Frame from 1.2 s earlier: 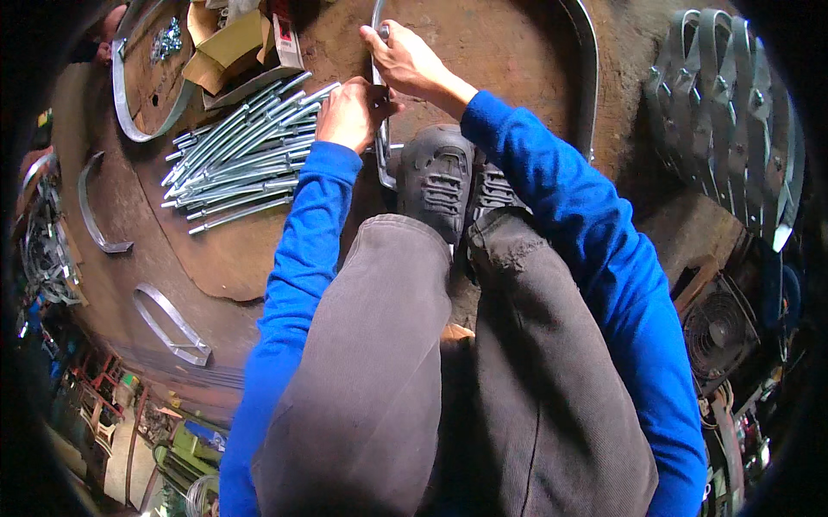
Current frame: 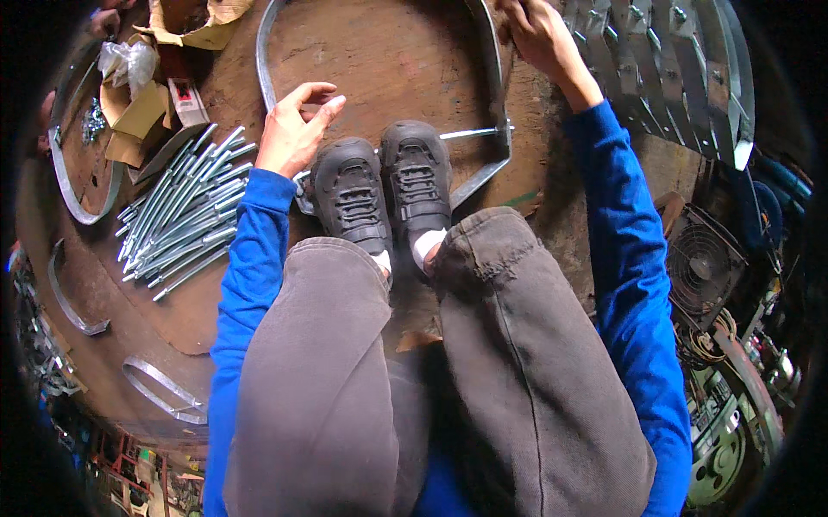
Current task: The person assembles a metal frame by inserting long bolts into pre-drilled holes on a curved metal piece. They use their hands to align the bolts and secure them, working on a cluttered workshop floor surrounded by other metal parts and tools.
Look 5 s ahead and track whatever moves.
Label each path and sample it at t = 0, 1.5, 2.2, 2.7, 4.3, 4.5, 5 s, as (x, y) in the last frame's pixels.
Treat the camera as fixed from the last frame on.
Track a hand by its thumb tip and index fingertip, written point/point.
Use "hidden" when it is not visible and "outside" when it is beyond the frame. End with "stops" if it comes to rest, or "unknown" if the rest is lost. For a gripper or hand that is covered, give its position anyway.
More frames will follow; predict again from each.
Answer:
dark metal wrench: (506, 62) (494, 76) (495, 76) (524, 103) (517, 98) (543, 90) (333, 85)
left hand: (338, 102)/(330, 93) (346, 119)/(337, 107) (334, 122)/(324, 110) (329, 126)/(321, 113) (287, 129)/(281, 122) (311, 119)/(305, 110) (320, 139)/(312, 111)
right hand: (492, 14)/outside (480, 27)/(480, 22) (488, 27)/(484, 18) (523, 77)/(524, 69) (515, 39)/(518, 35) (517, 35)/(515, 28) outside/(335, 22)

